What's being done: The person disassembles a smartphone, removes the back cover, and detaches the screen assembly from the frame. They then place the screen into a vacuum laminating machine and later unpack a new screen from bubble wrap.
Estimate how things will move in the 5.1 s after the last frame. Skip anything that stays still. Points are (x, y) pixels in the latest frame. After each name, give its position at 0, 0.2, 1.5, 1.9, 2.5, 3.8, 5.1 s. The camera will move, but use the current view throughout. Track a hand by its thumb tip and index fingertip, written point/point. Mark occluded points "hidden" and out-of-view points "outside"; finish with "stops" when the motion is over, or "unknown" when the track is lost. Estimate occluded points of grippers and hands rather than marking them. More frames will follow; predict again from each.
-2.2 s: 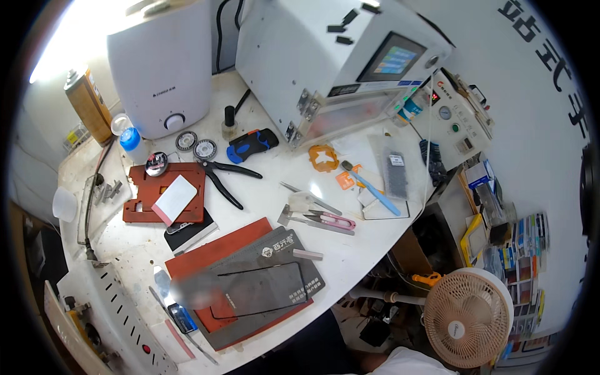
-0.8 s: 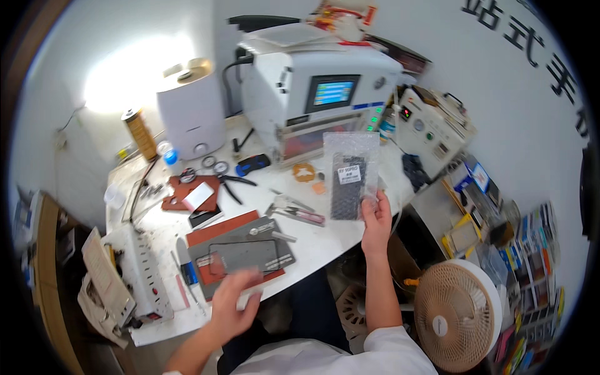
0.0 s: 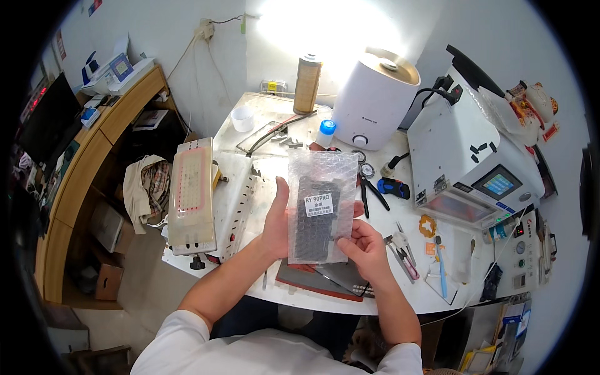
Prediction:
bubble wrap pouch with white label: (321, 206) (319, 210) (331, 255) (333, 254) (335, 256) (324, 260) (321, 270)
black phone screen panel: (316, 221) (314, 223) (320, 259) (322, 255) (324, 254) (396, 175) (344, 237)
left hand: (274, 173)/(345, 184) (280, 176)/(347, 193) (335, 215)/(366, 259) (339, 219)/(365, 262) (339, 227)/(364, 263) (336, 246)/(342, 245) (342, 233)/(347, 229)
right hand: (341, 237)/(337, 226) (373, 216)/(368, 216) (369, 245)/(361, 237) (361, 255)/(353, 246) (368, 256)/(360, 246) (444, 163)/(437, 161) (390, 200)/(367, 198)

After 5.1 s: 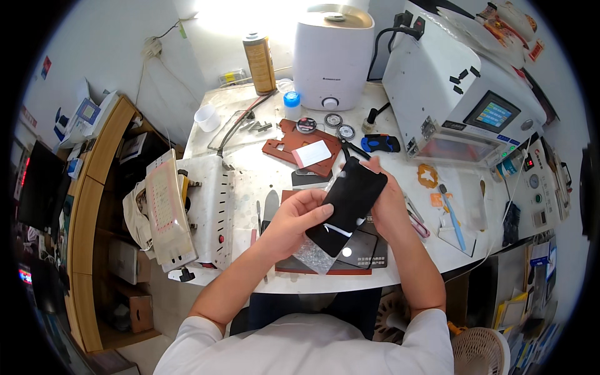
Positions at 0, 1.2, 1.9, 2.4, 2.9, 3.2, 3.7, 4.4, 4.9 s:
black phone screen panel: (346, 206) (339, 198) (341, 200) (342, 197) (341, 199) (339, 200) (340, 201) (332, 215) (333, 220)
left hand: (327, 208)/(333, 201) (318, 194)/(323, 196) (311, 194)/(323, 198) (315, 201)/(322, 198) (316, 200)/(319, 199) (316, 198)/(318, 201) (314, 193)/(320, 192) (322, 205)/(325, 200) (325, 209)/(329, 203)
right hand: (373, 158)/(349, 162) (354, 180)/(348, 178) (358, 177)/(351, 178) (356, 180)/(352, 179) (353, 186)/(350, 178) (352, 189)/(349, 179) (350, 192)/(347, 181) (379, 169)/(365, 180) (358, 183)/(355, 188)

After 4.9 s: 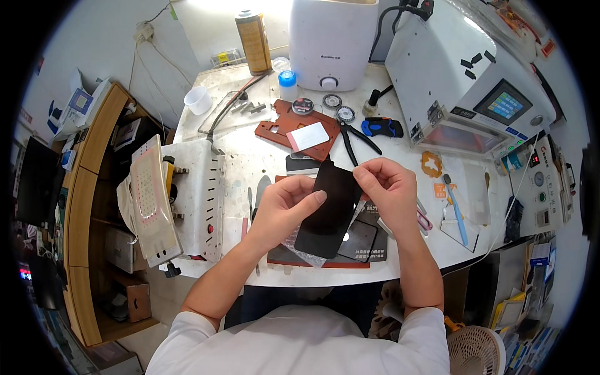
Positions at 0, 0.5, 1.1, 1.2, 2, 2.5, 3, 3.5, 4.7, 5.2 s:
bubble wrap pouch with white label: (306, 256) (306, 256) (306, 256) (306, 256) (306, 256) (306, 256) (306, 256) (330, 219) (331, 175) (328, 167)
black phone screen panel: (330, 210) (328, 210) (339, 195) (339, 195) (354, 188) (342, 190) (328, 170) (375, 128) (385, 126) (386, 132)
left hand: (321, 197)/(326, 191) (315, 191)/(323, 187) (308, 179)/(329, 178) (308, 179)/(330, 177) (334, 215)/(344, 188) (330, 211)/(325, 158) (323, 201)/(296, 144) (329, 204)/(302, 157) (329, 200)/(316, 135) (332, 198)/(308, 134)
right hand: (359, 170)/(355, 175) (367, 159)/(359, 175) (365, 159)/(359, 170) (366, 158)/(360, 169) (410, 151)/(369, 148) (380, 176)/(364, 144) (373, 160)/(365, 140) (408, 132)/(407, 124) (423, 130)/(418, 116) (425, 131)/(421, 119)

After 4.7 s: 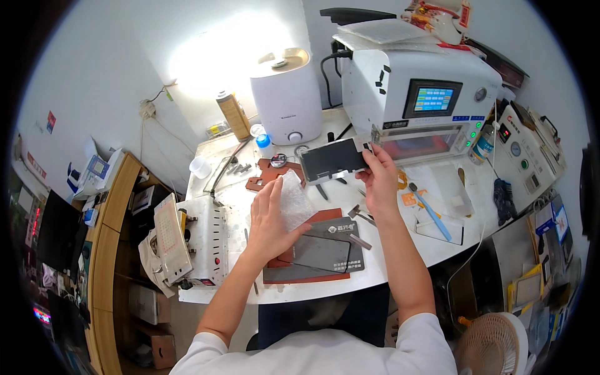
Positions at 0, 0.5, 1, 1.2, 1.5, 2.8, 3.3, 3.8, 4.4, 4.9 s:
bubble wrap pouch with white label: (293, 204) (288, 199) (286, 198) (284, 198) (287, 199) (278, 210) (289, 203) (290, 217) (329, 215) (493, 96)
black phone screen panel: (337, 159) (338, 164) (334, 168) (332, 170) (328, 175) (298, 209) (298, 208) (303, 219) (336, 223) (494, 110)
left hand: (306, 228)/(281, 180) (307, 226)/(275, 180) (308, 227)/(273, 182) (307, 225)/(271, 180) (308, 230)/(275, 181) (313, 229)/(287, 184) (311, 229)/(285, 185) (295, 224)/(278, 192) (303, 227)/(306, 210) (377, 127)/(344, 75)
right hand: (367, 152)/(364, 143) (368, 152)/(365, 144) (363, 155)/(362, 146) (360, 157)/(357, 147) (352, 161)/(349, 152) (321, 199)/(317, 194) (317, 196)/(318, 181) (326, 197)/(325, 180) (348, 231)/(347, 212) (512, 112)/(511, 109)

